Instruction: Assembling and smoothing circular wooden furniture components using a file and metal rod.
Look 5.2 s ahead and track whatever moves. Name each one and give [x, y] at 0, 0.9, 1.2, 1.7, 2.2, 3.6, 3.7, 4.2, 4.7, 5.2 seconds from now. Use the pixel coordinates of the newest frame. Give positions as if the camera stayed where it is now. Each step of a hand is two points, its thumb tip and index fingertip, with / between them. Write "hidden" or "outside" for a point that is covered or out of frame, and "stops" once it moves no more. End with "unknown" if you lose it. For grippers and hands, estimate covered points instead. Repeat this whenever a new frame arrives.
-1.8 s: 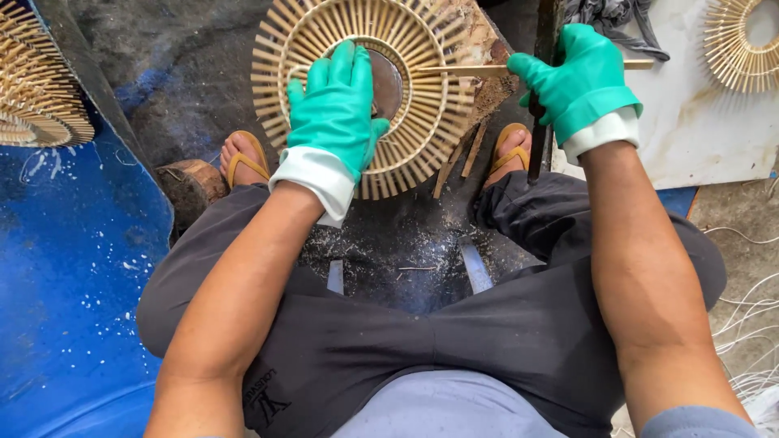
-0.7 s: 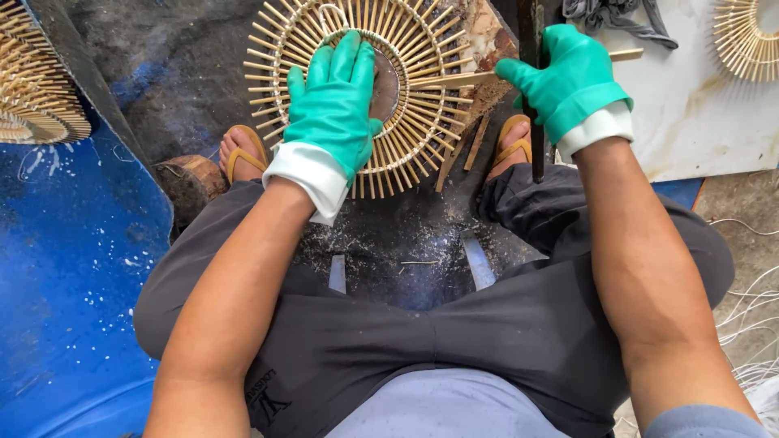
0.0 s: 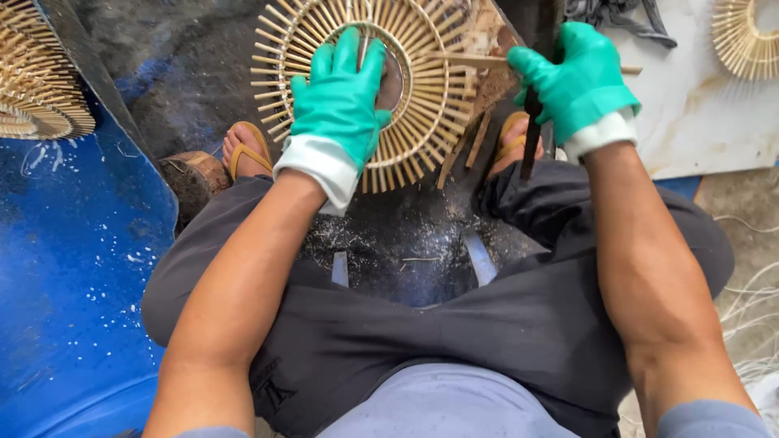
long dark metal file: [542, 73] [472, 247] [470, 240] [549, 64] [554, 62] [543, 70] [547, 69] [543, 68] [587, 57] [617, 41]
flat wooden stick: [523, 63] [444, 220] [412, 246] [525, 70] [535, 59] [522, 65] [528, 60] [525, 62] [481, 66] [488, 55]
left hand: [388, 119]/[377, 44] [396, 103]/[366, 29] [394, 115]/[370, 39] [392, 114]/[366, 39] [372, 100]/[373, 46] [365, 99]/[382, 39] [393, 112]/[372, 24] [366, 95]/[373, 31] [386, 87]/[382, 35] [385, 94]/[391, 43]
right hand: [510, 61]/[531, 61] [469, 219]/[450, 208] [453, 211]/[440, 204] [515, 67]/[547, 62] [520, 56]/[545, 52] [507, 62]/[532, 61] [512, 56]/[536, 55] [512, 57]/[543, 57] [503, 48]/[509, 44] [523, 42]/[536, 35]

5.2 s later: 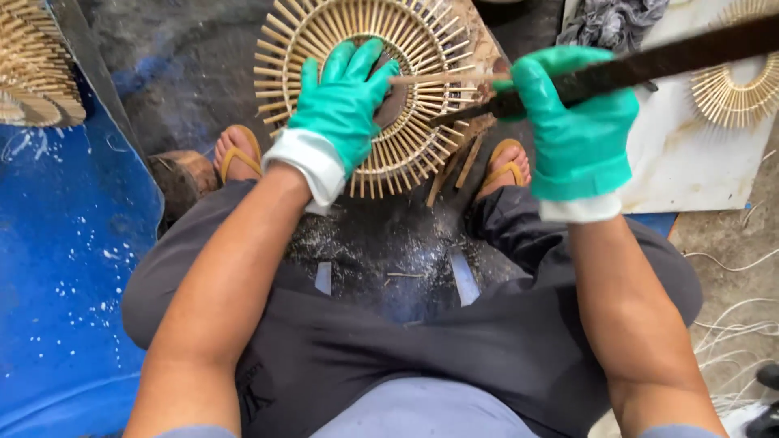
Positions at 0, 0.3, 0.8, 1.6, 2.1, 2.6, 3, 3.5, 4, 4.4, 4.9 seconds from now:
spoked rattan ring: [365, 85] [372, 87] [369, 85] [368, 86] [364, 93] [380, 105] [382, 108] [377, 109] [357, 98] [344, 69] [372, 113]
long dark metal file: [609, 75] [599, 60] [537, 88] [587, 53] [596, 63] [609, 74] [551, 77] [491, 96] [505, 73] [689, 102] [503, 93]
flat wooden stick: [487, 78] [531, 66] [512, 99] [517, 49] [472, 70] [546, 46] [489, 57] [461, 73] stops
round wooden turntable mold: [389, 103] [389, 90] [390, 90] [391, 91] [388, 103] [369, 111] stops
left hand: [382, 107]/[391, 59] [389, 132]/[372, 54] [384, 128]/[377, 53] [382, 129]/[386, 62] [376, 136]/[387, 74] [340, 107]/[332, 59] [323, 116]/[315, 87] [335, 85]/[320, 65] [362, 186]/[386, 151] [303, 172]/[308, 134] [289, 141]/[279, 126]
right hand: [521, 68]/[533, 63] [555, 54]/[565, 55] [507, 90]/[522, 83] [534, 44]/[540, 51] [527, 48]/[537, 44] [579, 60]/[593, 55] [511, 77]/[510, 98] [470, 110]/[482, 104] [479, 76]/[499, 88] [748, 70]/[690, 24] [471, 90]/[477, 90]

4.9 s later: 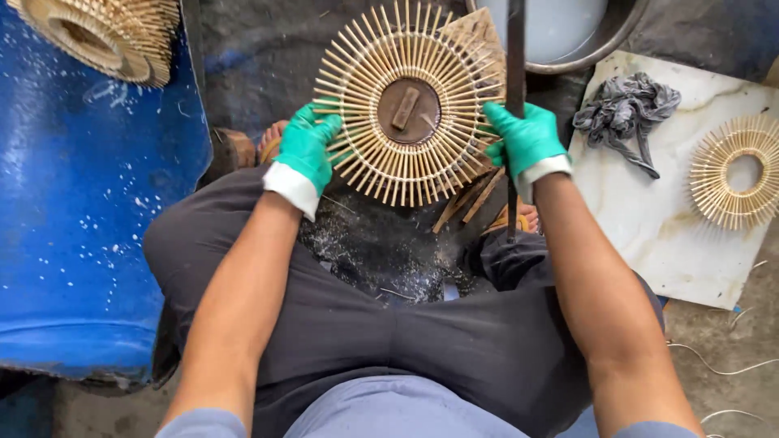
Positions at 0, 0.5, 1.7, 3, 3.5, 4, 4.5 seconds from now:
spoked rattan ring: [410, 107] [407, 99] [402, 93] [383, 95] [392, 100] stops
long dark metal file: [515, 109] [497, 91] [537, 105] [536, 190] [476, 226] stops
round wooden turntable mold: [408, 109] [408, 109] [418, 96] [400, 100] [411, 105] [416, 108] [419, 106]
left hand: [338, 117]/[334, 105] [357, 105]/[350, 68] [413, 134]/[411, 64] [396, 125]/[385, 64] [402, 115]/[418, 78] [409, 117]/[424, 73] [410, 119]/[427, 76]
right hand: [491, 100]/[495, 107] [474, 94]/[481, 98] [517, 84]/[515, 88] [555, 161]/[536, 139] [478, 189]/[474, 181] [489, 193]/[481, 191] [481, 192]/[478, 184]

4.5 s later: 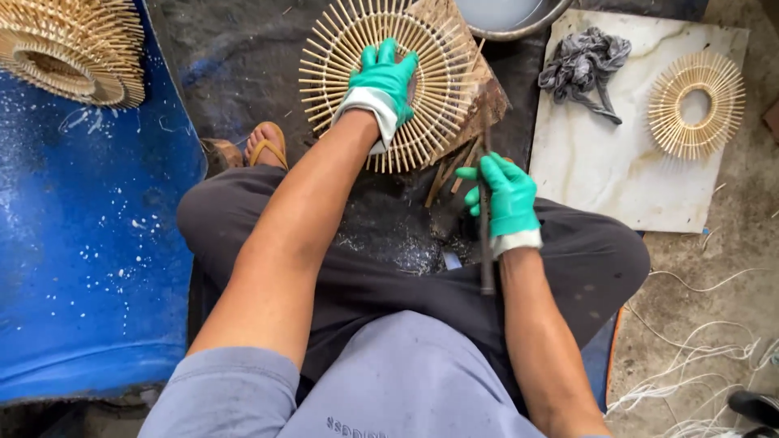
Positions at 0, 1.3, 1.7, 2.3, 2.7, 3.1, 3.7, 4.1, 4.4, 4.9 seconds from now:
left hand: [403, 103]/[413, 58] [407, 105]/[410, 57] [411, 123]/[420, 62] [396, 123]/[424, 76] [390, 128]/[419, 67] [393, 118]/[421, 68] [383, 124]/[418, 67] [407, 103]/[420, 83] [397, 111]/[406, 61] [404, 98]/[412, 68]
right hand: [482, 163]/[477, 156] [485, 160]/[484, 151] [485, 159]/[483, 150] [484, 158]/[482, 151] [483, 159]/[481, 151] [487, 155]/[484, 148] [497, 150]/[494, 142] [493, 152]/[487, 149] [493, 154]/[488, 148] [486, 154]/[479, 152]

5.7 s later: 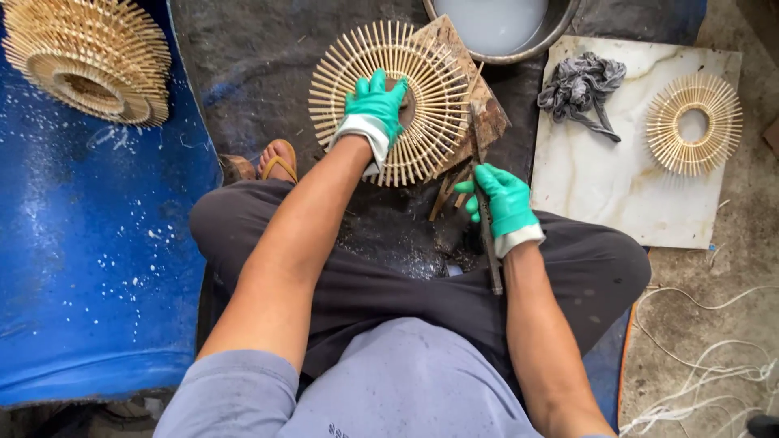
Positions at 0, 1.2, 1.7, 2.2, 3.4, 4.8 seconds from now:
long dark metal file: [483, 198] [477, 214] [477, 210] [477, 209] [473, 209] [471, 215]
round wooden turntable mold: [397, 92] [404, 105] [406, 107] [405, 100] [395, 91] [399, 91]
left hand: [399, 121]/[404, 78] [405, 108]/[390, 84] [393, 126]/[393, 89] [401, 105]/[395, 77] [400, 117]/[405, 88] [394, 121]/[407, 85]
right hand: [487, 165]/[482, 161] [483, 178]/[475, 173] [478, 178]/[470, 175] [473, 181]/[465, 179] [477, 175]/[473, 166] [468, 188]/[464, 182]

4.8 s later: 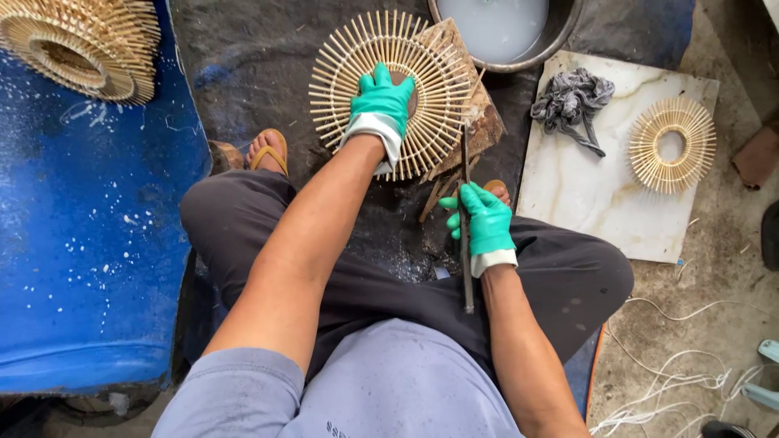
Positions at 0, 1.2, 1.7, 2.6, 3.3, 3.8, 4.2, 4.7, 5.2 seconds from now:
spoked rattan ring: [389, 96] [392, 99] [389, 96] [394, 95] [398, 94] [401, 94] stops
long dark metal file: [466, 217] [469, 217] [472, 206] [475, 205] [476, 200] stops
right hand: [466, 189]/[461, 183] [478, 178]/[475, 171] [475, 178]/[472, 171] [478, 174]/[474, 170] [481, 172]/[479, 164] [485, 168]/[482, 161] [485, 165]/[477, 163] [487, 176]/[485, 166] [481, 174]/[477, 167]

